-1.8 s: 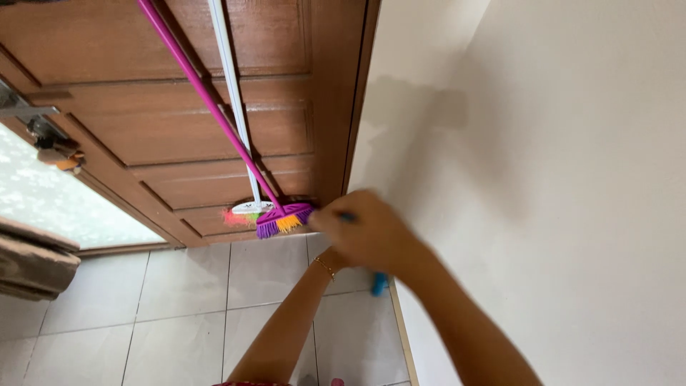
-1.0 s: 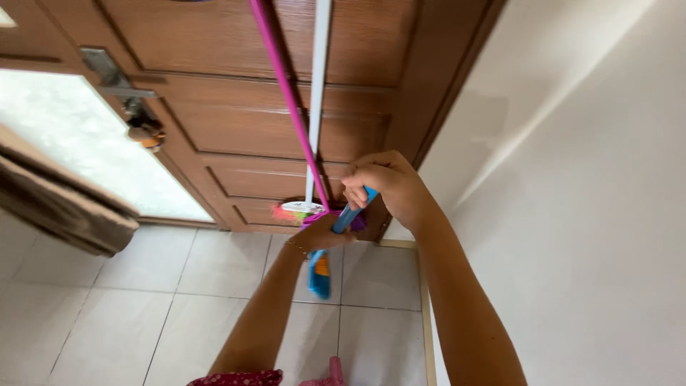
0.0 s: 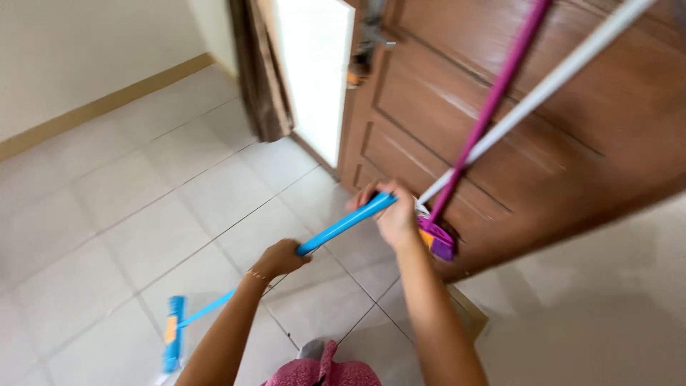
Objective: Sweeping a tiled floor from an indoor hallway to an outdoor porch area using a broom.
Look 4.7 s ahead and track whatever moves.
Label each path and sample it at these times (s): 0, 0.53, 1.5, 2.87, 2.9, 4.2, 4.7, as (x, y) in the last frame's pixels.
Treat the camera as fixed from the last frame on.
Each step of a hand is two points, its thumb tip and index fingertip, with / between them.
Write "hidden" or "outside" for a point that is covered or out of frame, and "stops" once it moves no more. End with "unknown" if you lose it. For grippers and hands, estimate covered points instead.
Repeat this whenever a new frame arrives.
blue broom: (295, 254) (204, 336) (254, 222) (294, 100) (303, 115) (297, 53) (313, 52)
left hand: (311, 260)/(301, 261) (242, 323)/(231, 330) (283, 216)/(282, 219) (311, 122)/(306, 131) (312, 115)/(306, 125) (311, 52)/(304, 64) (325, 51)/(318, 62)
right hand: (386, 184)/(371, 200) (251, 262)/(259, 287) (231, 275)/(248, 256) (279, 49)/(283, 34) (289, 47)/(292, 33) (378, 63)/(381, 64) (382, 72)/(380, 74)

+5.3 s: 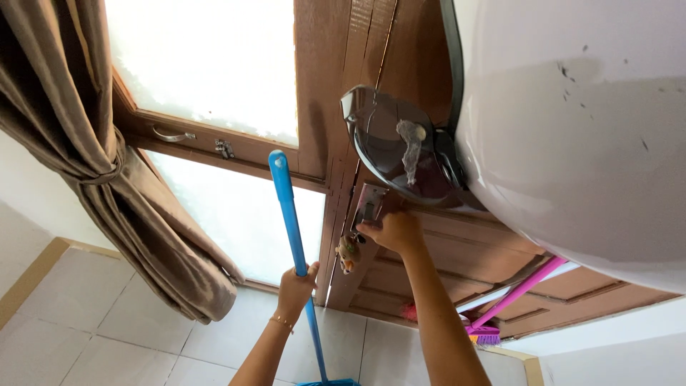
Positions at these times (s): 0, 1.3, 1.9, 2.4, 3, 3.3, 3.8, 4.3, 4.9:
blue broom: (301, 272) (287, 300) outside outside outside outside outside hidden outside
brown wooden door: (450, 231) (466, 197) (516, 319) outside outside outside outside hidden hidden
left hand: (318, 264)/(314, 283) (307, 289)/(301, 310) outside outside outside outside outside outside outside
right hand: (358, 226)/(385, 228) (358, 295)/(370, 296) outside outside unknown

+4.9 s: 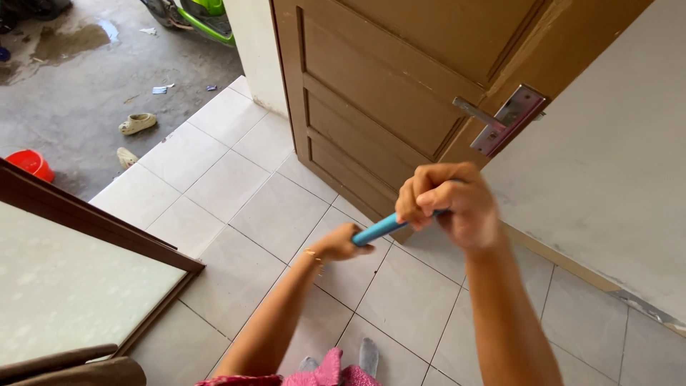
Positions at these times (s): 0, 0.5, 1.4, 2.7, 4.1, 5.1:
blue broom: (364, 236) (254, 234) (131, 373) (78, 378) outside outside
left hand: (372, 251)/(362, 250) (267, 229)/(259, 229) (141, 327)/(146, 342) (178, 319)/(169, 315) outside outside
right hand: (424, 204)/(427, 216) (279, 275)/(287, 272) outside outside outside outside

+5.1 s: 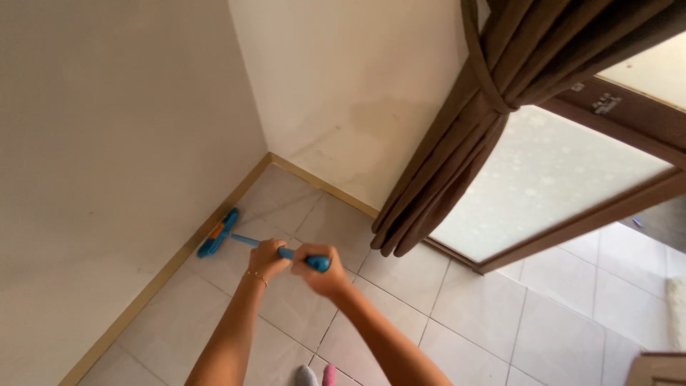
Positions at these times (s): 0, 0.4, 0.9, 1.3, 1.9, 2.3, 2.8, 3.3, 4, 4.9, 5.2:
blue broom: (266, 248) (399, 241) (429, 228) (306, 203) (469, 202) (423, 163) (366, 122) (343, 124) (469, 160) (577, 273) (626, 302)
left hand: (293, 248)/(285, 253) (415, 259)/(407, 262) (441, 253)/(431, 252) (313, 218)/(310, 220) (467, 235)/(456, 241) (465, 227)/(472, 212) (367, 158)/(357, 156) (347, 152)/(340, 154) (472, 205)/(468, 202) (556, 298)/(552, 290) (598, 325)/(593, 317)
right hand: (297, 263)/(299, 263) (399, 208)/(401, 218) (445, 190)/(454, 201) (346, 208)/(348, 205) (502, 149)/(503, 158) (420, 138)/(421, 144) (395, 78)/(395, 83) (368, 100)/(370, 107) (471, 109)/(478, 120) (672, 270)/(647, 281) outside

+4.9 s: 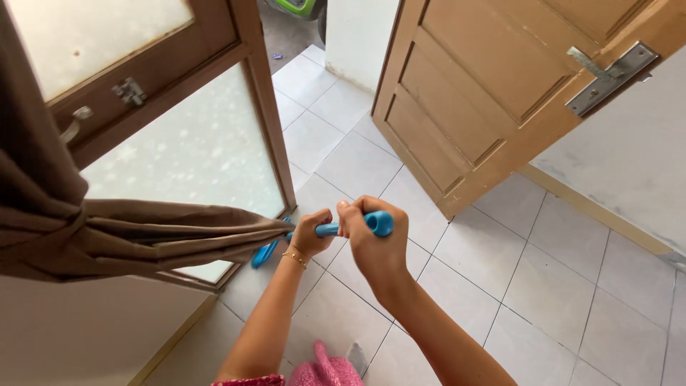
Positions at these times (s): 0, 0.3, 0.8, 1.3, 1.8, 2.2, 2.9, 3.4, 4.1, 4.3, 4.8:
blue broom: (322, 231) (355, 204) (313, 254) (353, 188) (340, 145) (382, 112) (340, 131) (336, 115) (392, 97) (397, 93) (407, 91)
brown wooden door: (493, 86) (493, 86) (493, 86) (493, 86) (493, 86) (493, 86) (493, 86) (493, 86) (509, 38) (509, 38) outside
left hand: (336, 226)/(328, 227) (364, 205)/(357, 206) (316, 257)/(311, 257) (341, 193)/(341, 194) (350, 150)/(346, 152) (392, 149)/(384, 149) (351, 136)/(346, 145) (354, 114)/(340, 119) (401, 100)/(398, 101) (406, 96)/(402, 97) (416, 93)/(411, 94)
right hand: (344, 203)/(351, 233) (399, 164)/(405, 188) (343, 173)/(348, 184) (341, 146)/(356, 167) (324, 151)/(337, 157) (409, 25)/(416, 50) (315, 82)/(326, 98) (412, 66)/(428, 39) (453, 91)/(482, 55) (467, 86)/(501, 51) outside

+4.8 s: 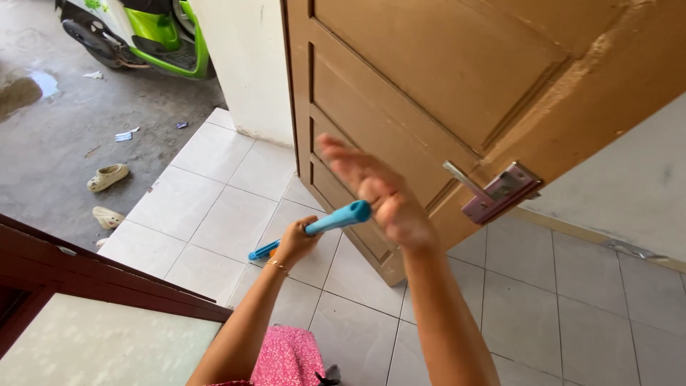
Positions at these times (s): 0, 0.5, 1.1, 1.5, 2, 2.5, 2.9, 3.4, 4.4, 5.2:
blue broom: (311, 229) (332, 219) (243, 176) (246, 133) (264, 136) (273, 118) (232, 95) (148, 114) (87, 69) (109, 112)
left hand: (322, 229)/(317, 231) (361, 230)/(344, 244) (276, 188)/(275, 186) (273, 156)/(271, 163) (281, 147)/(275, 155) (280, 138)/(275, 143) (240, 113)/(240, 132) (162, 129)/(164, 141) (115, 98)/(116, 105) (129, 137)/(126, 145)
right hand: (382, 196)/(334, 164) (248, 106)/(306, 139) (217, 137)/(257, 151) (181, 39)/(220, 66) (225, 65)/(265, 72) (280, 90)/(307, 93) (191, 15)/(212, 27) (59, 45)/(85, 52) outside/(46, 7) (77, 74)/(87, 76)

